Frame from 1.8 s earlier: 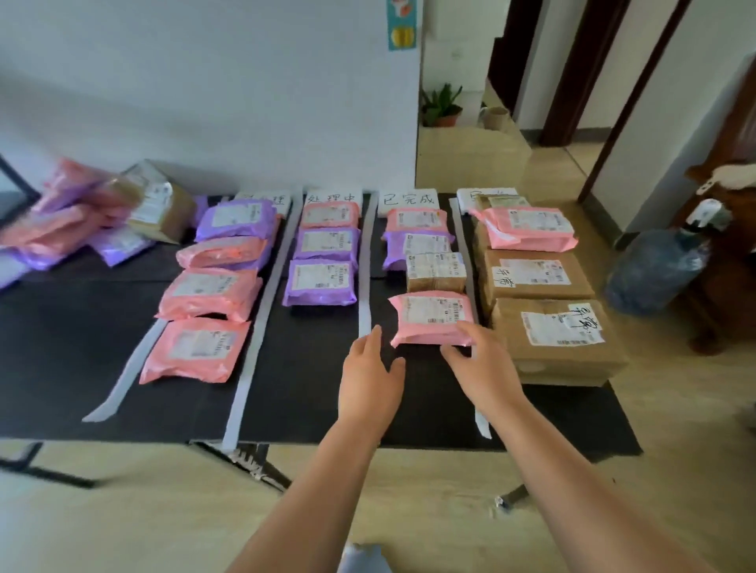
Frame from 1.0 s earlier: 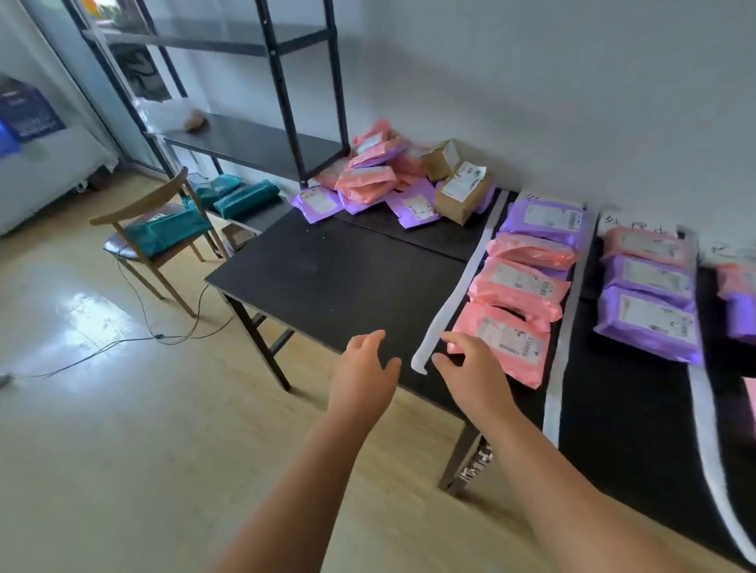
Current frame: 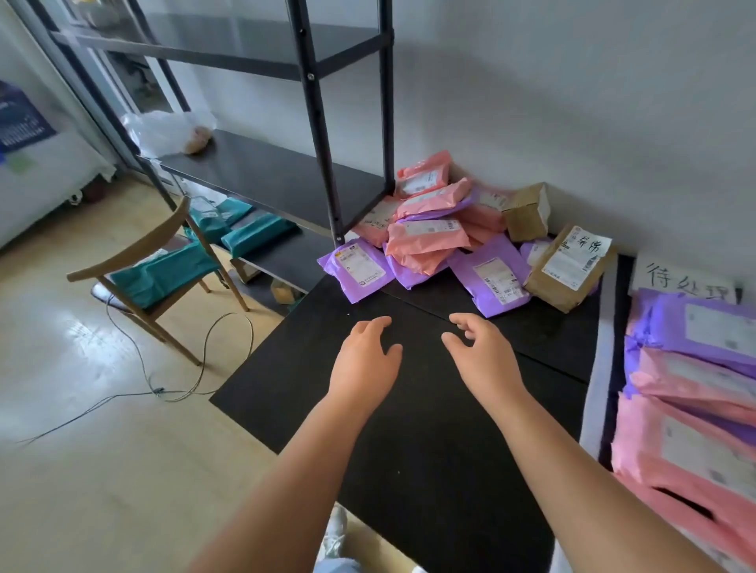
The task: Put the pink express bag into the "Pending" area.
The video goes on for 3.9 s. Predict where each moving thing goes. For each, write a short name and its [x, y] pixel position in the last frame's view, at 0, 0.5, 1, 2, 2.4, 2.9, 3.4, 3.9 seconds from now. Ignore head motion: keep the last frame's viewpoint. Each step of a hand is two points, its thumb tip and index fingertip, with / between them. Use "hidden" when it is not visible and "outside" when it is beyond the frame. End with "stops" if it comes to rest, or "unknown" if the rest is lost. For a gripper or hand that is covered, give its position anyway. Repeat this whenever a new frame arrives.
pink express bag: [426, 236] [426, 236] [429, 238] [454, 250] [472, 265] [471, 232] [465, 200] [485, 200]
left hand: [396, 338]/[387, 309] [380, 264]/[388, 249] [378, 250]/[389, 240] [390, 248]/[397, 238] [423, 248]/[429, 252] [407, 205]/[412, 205] [393, 183]/[404, 185] [414, 181]/[418, 185]
right hand: [448, 332]/[449, 314] [422, 269]/[426, 269] [420, 242]/[419, 252] [469, 236]/[460, 238] [499, 261]/[485, 265] [510, 247]/[530, 228] [472, 225]/[508, 202] [488, 215]/[484, 208]

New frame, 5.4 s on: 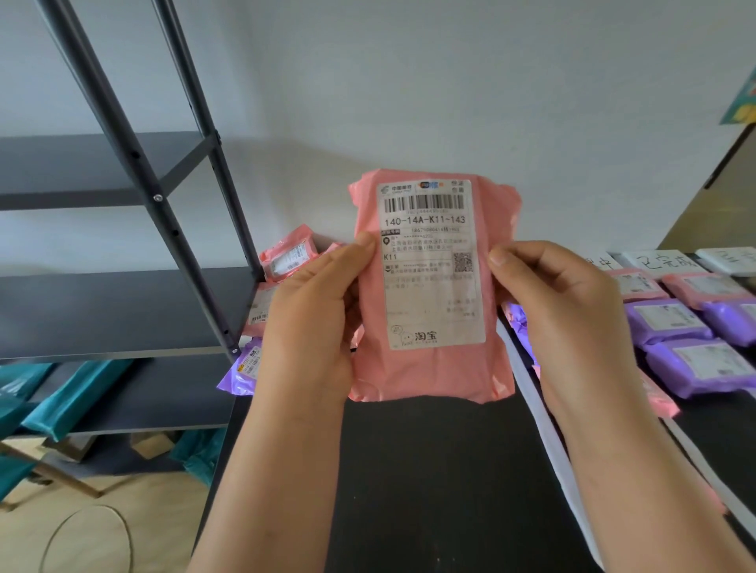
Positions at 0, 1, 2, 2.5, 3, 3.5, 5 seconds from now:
pink express bag: [432, 286] [435, 275] [517, 394] [631, 458] [650, 506] [609, 470] [600, 465]
left hand: [372, 245]/[386, 253] [392, 292]/[391, 291] [485, 383]/[493, 377] [674, 455]/[653, 430] [709, 516]/[687, 494] [650, 464]/[636, 445] [636, 490]/[619, 445]
right hand: [496, 255]/[483, 261] [473, 284]/[467, 298] [565, 395]/[566, 386] outside outside [691, 484]/[694, 489] [688, 485]/[683, 452]

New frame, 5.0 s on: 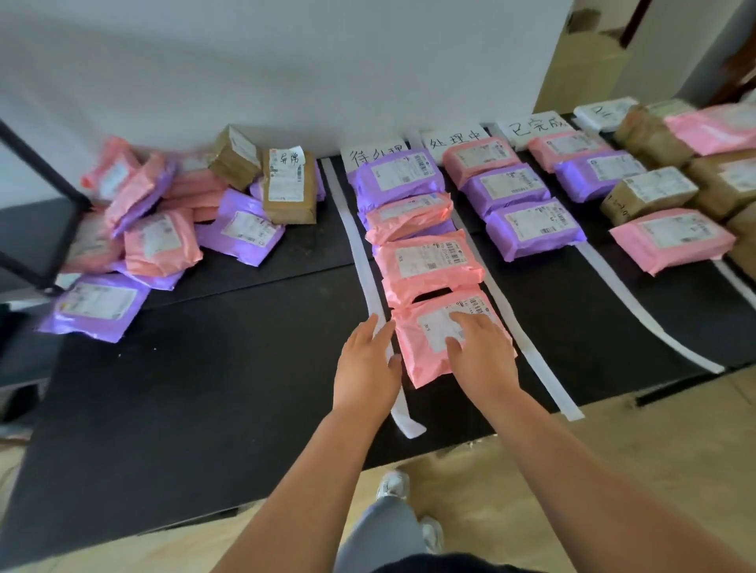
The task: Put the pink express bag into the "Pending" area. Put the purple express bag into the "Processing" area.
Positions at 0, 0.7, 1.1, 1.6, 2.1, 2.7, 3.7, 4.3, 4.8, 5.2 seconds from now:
purple express bag: [97, 305] [97, 305] [97, 305] [110, 308] [135, 320] [176, 357] [185, 372] [130, 293] [103, 250] [101, 240]
left hand: [394, 350]/[388, 313] [167, 351]/[158, 318] [62, 357]/[55, 329] [51, 365]/[48, 341] [68, 366]/[69, 344] [114, 375]/[115, 346] [108, 366]/[118, 367] [15, 308]/[17, 300] outside outside
right hand: [449, 337]/[454, 308] [243, 310]/[252, 281] [137, 319]/[145, 297] [108, 326]/[108, 301] [124, 351]/[121, 336] [171, 344]/[173, 334] [189, 354]/[192, 345] [123, 273]/[109, 246] [80, 223]/[79, 213] [80, 209]/[73, 207]

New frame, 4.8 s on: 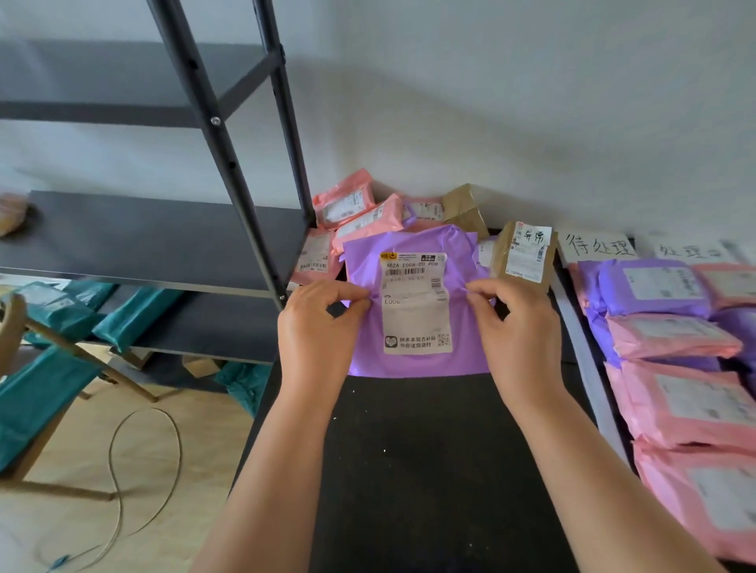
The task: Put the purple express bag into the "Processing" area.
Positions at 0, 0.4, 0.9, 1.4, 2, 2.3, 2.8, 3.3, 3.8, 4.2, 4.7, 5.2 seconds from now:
purple express bag: [415, 304] [430, 298] [435, 299] [444, 289] [449, 289] [472, 316] [606, 441] outside outside outside outside outside
left hand: [362, 300]/[368, 294] [376, 293]/[376, 290] [389, 260]/[394, 261] [390, 254]/[408, 260] [392, 247]/[406, 260] [428, 279]/[433, 268] [579, 384]/[570, 372] outside outside outside outside outside
right hand: [469, 298]/[471, 287] [494, 292]/[493, 290] [504, 290]/[502, 290] [521, 281]/[516, 278] [530, 282]/[527, 277] [543, 318]/[544, 312] [695, 471]/[693, 465] outside outside outside outside outside

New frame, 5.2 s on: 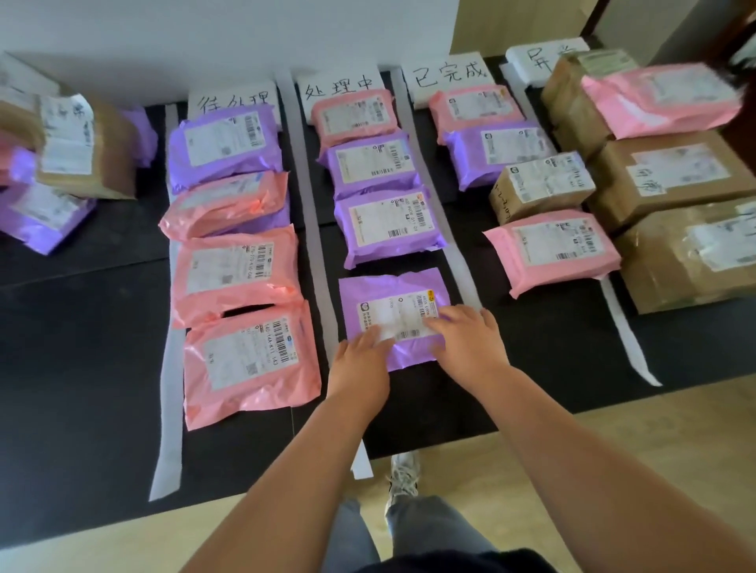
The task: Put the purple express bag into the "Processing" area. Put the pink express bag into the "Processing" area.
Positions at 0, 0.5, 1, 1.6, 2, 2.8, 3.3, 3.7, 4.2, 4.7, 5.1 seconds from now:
purple express bag: [396, 317] [394, 303] [396, 304] [382, 300] stops
left hand: [376, 364]/[391, 329] [373, 355]/[385, 314] [352, 332]/[350, 289] [66, 393]/[46, 336] outside outside outside outside outside outside outside
right hand: [437, 339]/[425, 310] [445, 330]/[425, 296] [425, 318]/[415, 293] [187, 349]/[171, 333] outside outside outside outside outside outside outside

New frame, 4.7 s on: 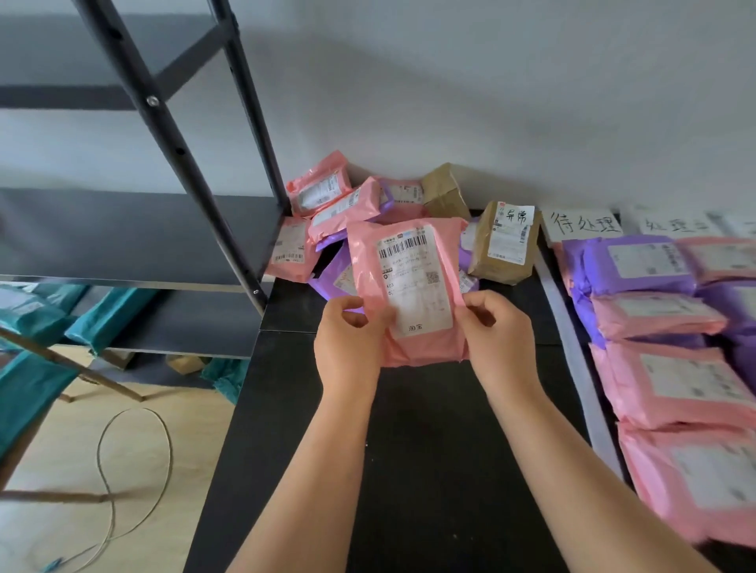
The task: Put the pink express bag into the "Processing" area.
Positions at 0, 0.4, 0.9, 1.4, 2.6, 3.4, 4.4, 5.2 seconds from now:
pink express bag: [412, 289] [460, 307] [462, 318] [478, 309] [491, 283] [667, 456] outside outside
left hand: [385, 299]/[366, 301] [432, 339]/[426, 343] [424, 334]/[427, 336] [429, 296]/[402, 302] [429, 272]/[444, 278] [627, 431]/[610, 387] outside outside
right hand: [459, 305]/[456, 299] [538, 346]/[534, 340] [537, 311]/[532, 310] [557, 313]/[559, 306] [599, 297]/[598, 291] outside outside outside

